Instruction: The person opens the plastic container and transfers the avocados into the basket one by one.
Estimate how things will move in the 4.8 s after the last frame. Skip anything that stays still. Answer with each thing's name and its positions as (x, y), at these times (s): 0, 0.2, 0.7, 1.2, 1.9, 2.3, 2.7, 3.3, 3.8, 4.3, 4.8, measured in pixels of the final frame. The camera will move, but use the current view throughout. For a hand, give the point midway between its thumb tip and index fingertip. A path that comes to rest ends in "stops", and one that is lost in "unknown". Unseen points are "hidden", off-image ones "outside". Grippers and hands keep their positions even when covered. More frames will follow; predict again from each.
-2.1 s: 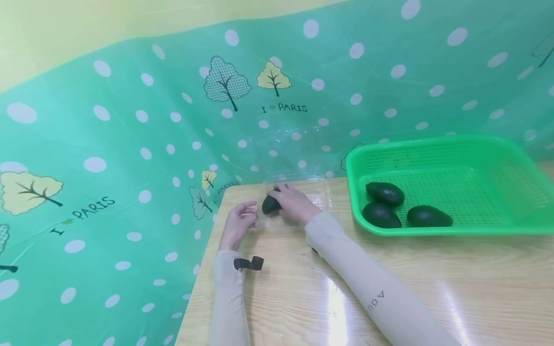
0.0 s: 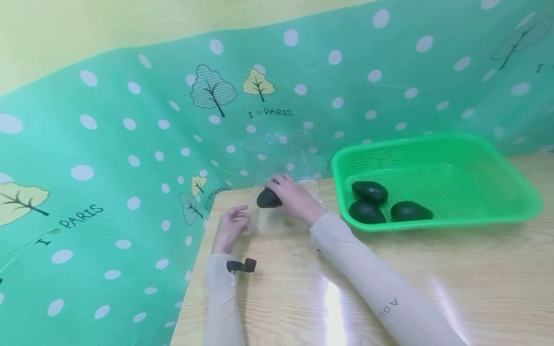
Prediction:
dark green avocado: (270, 198) (274, 197) (285, 192) (298, 190) (325, 185) (338, 183) (352, 185) (371, 185) (388, 184) (396, 183) (405, 186)
right hand: (266, 198) (270, 196) (283, 193) (297, 190) (323, 186) (337, 183) (352, 185) (373, 183) (390, 183) (398, 183) (407, 185)

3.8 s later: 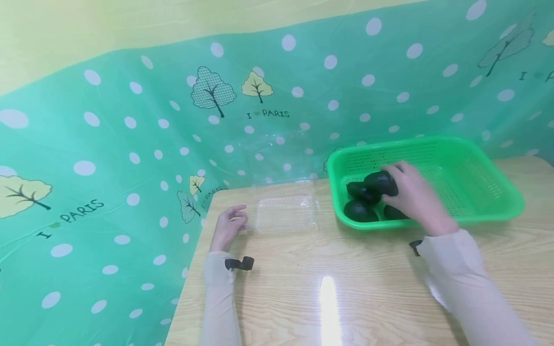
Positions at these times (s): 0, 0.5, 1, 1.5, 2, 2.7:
dark green avocado: (381, 184) (389, 183) (397, 186) stops
right hand: (383, 183) (391, 184) (400, 186) stops

